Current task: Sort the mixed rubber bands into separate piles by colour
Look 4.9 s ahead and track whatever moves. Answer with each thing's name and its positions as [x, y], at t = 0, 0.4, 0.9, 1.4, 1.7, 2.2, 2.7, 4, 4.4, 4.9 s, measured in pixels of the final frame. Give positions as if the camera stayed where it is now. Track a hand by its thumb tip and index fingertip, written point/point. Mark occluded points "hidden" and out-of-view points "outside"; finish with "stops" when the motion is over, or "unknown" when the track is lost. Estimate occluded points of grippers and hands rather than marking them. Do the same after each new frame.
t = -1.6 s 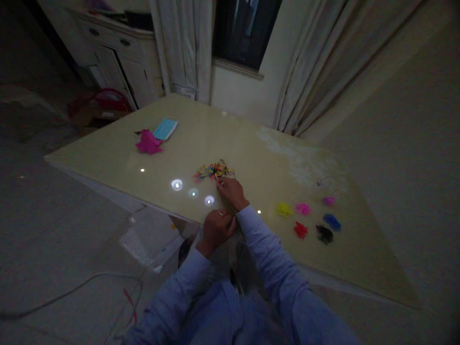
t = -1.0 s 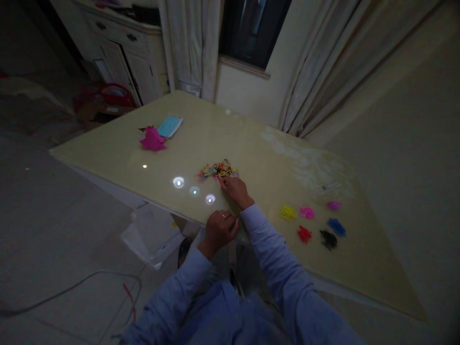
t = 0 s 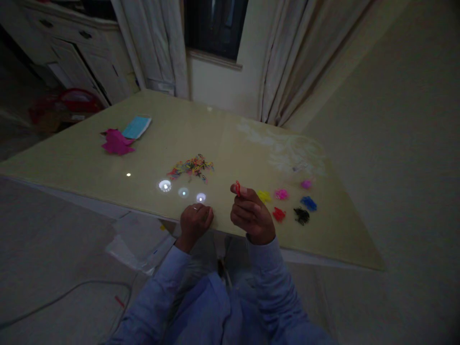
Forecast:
small bunch of red rubber bands: [237, 188] [269, 202] [279, 214] hidden hidden hidden hidden hidden hidden hidden
small bunch of red rubber bands: [171, 175] [171, 175] [171, 175] [171, 175] [171, 175] [172, 171] [173, 171] [226, 186] [258, 196] [280, 210]
left hand: [211, 209]/[209, 213] [210, 205]/[207, 208] [208, 204]/[205, 207] [206, 202]/[205, 204] [172, 182]/[168, 174] [172, 171]/[172, 174] [172, 173]/[172, 174] [226, 188]/[221, 194] [256, 197]/[249, 203] [278, 210]/[275, 210]
right hand: [241, 191]/[237, 192] [272, 204]/[270, 206] [283, 214]/[279, 215] [286, 217]/[283, 215] [263, 221]/[260, 219] [246, 219]/[244, 216] [246, 220]/[245, 216] [247, 221]/[243, 217] [246, 222]/[241, 218] [258, 237]/[251, 233]

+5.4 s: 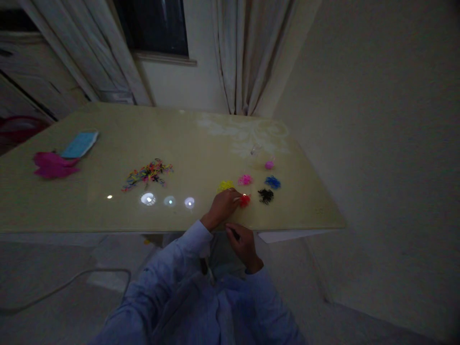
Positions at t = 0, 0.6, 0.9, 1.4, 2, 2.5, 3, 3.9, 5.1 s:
small bunch of yellow rubber bands: hidden hidden hidden hidden hidden [160, 173] [161, 169] [156, 168] [147, 165]
left hand: [241, 200]/[243, 198] [182, 202]/[187, 200] [185, 204]/[190, 202] [183, 203]/[188, 201] stops
right hand: [227, 230]/[222, 226] [205, 205]/[203, 203] [170, 182]/[168, 175] [157, 178]/[158, 177] [159, 179]/[160, 177] [159, 175]/[162, 176] [162, 173]/[160, 174] [158, 174]/[160, 174] [147, 168]/[157, 170]

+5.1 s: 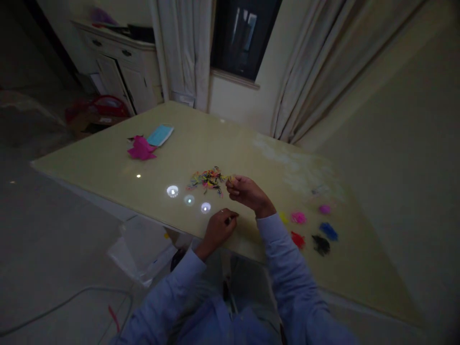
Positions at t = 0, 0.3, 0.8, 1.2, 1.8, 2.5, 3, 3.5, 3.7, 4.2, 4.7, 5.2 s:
small bunch of yellow rubber bands: [230, 179] [268, 201] [286, 210] [279, 215] hidden hidden hidden hidden hidden hidden hidden hidden
small bunch of yellow rubber bands: hidden hidden hidden hidden hidden [207, 177] [206, 175] [219, 185] [248, 204] [274, 208] [274, 214] hidden
left hand: [234, 218]/[238, 217] [233, 218]/[236, 217] [232, 217]/[234, 215] [232, 216]/[234, 215] [204, 190]/[204, 186] [209, 185]/[208, 187] [207, 183]/[207, 182] [223, 188]/[219, 192] [252, 212]/[246, 209] [272, 209]/[275, 210] [271, 212]/[274, 212] [233, 219]/[239, 217]
right hand: [233, 183]/[234, 185] [268, 206]/[267, 206] [288, 209]/[286, 211] [283, 215]/[278, 217] [253, 237]/[253, 238] [253, 230]/[251, 231] [253, 231]/[251, 231] [253, 230]/[251, 232] [253, 231]/[251, 233] [252, 233]/[249, 231] [253, 236]/[250, 236] [251, 219]/[249, 218]

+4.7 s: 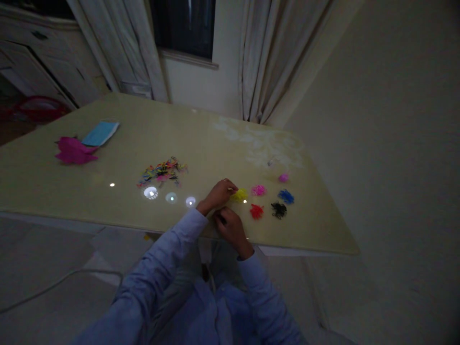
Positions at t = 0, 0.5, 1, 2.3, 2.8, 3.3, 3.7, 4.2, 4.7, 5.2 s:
small bunch of pink rubber bands: hidden hidden hidden [162, 175] [160, 172] [162, 165] [174, 174] [176, 174] [175, 169] [175, 170]
left hand: [233, 191]/[237, 190] [193, 205]/[200, 202] [195, 206]/[202, 203] [196, 205]/[203, 199] [196, 203]/[203, 199] [196, 203]/[202, 199] [179, 196]/[183, 193] [173, 175]/[176, 172] [168, 171]/[172, 172] [168, 170]/[172, 170]
right hand: [216, 217]/[213, 217] [209, 202]/[208, 201] [183, 174]/[185, 173] [162, 178]/[165, 178] [159, 175]/[164, 177] [161, 167]/[168, 168] [174, 178]/[179, 178] [175, 175]/[179, 178] [174, 171]/[178, 174] [174, 171]/[179, 175]

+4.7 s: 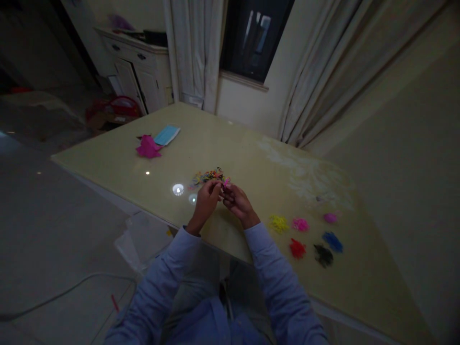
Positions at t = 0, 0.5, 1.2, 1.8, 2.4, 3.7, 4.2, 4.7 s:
small bunch of pink rubber bands: [227, 183] [226, 183] [284, 214] [314, 236] [302, 222] hidden hidden hidden
left hand: [221, 184]/[222, 184] [221, 182]/[221, 181] [219, 187]/[221, 184] [252, 233]/[253, 232] [252, 233]/[253, 232] [188, 186]/[186, 182] [191, 188]/[192, 186] [190, 188]/[191, 188]
right hand: [227, 185]/[227, 187] [226, 184]/[227, 188] [282, 219]/[280, 223] [314, 238]/[314, 240] [307, 224]/[302, 224] [246, 234]/[243, 231] stops

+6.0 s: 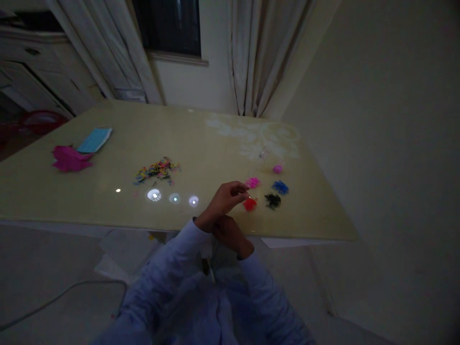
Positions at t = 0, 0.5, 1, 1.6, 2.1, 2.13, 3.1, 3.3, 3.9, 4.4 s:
small bunch of black rubber bands: hidden hidden hidden [175, 180] [175, 174] [174, 174] [169, 171] [169, 167] [204, 180] [273, 197]
left hand: [249, 197]/[249, 191] [247, 197]/[252, 195] [201, 206]/[205, 204] [200, 209]/[203, 209] [200, 207]/[204, 199] [200, 207]/[203, 198] [200, 207]/[202, 198] [200, 208]/[205, 203] stops
right hand: [210, 223]/[207, 226] [227, 225]/[224, 226] [212, 203]/[210, 200] [173, 183]/[175, 179] [175, 175]/[174, 173] [175, 176]/[173, 174] [169, 171]/[171, 174] [168, 166]/[172, 170] [201, 182]/[200, 185] [276, 195]/[275, 196]

